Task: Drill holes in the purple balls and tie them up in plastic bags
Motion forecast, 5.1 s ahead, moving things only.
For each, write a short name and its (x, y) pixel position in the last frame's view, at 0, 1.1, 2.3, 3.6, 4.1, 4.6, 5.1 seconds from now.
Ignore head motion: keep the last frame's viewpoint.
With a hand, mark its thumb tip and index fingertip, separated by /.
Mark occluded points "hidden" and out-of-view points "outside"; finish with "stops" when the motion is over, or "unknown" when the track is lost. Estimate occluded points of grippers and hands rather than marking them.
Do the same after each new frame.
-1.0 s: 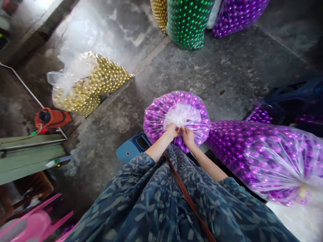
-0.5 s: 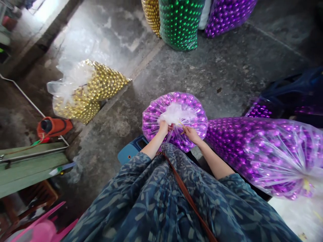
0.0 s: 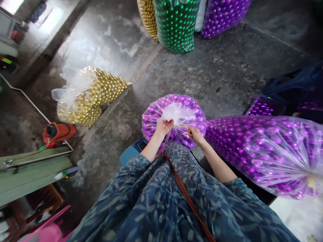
yellow tie string: (182, 127) (181, 124) (172, 127) (170, 128) (176, 118) (174, 123) (174, 125)
left hand: (166, 117)/(167, 119) (178, 124)/(176, 127) (176, 123)/(174, 123) (170, 126)/(169, 129) (175, 125)/(177, 123) (172, 125)/(173, 126) (172, 126)/(171, 125)

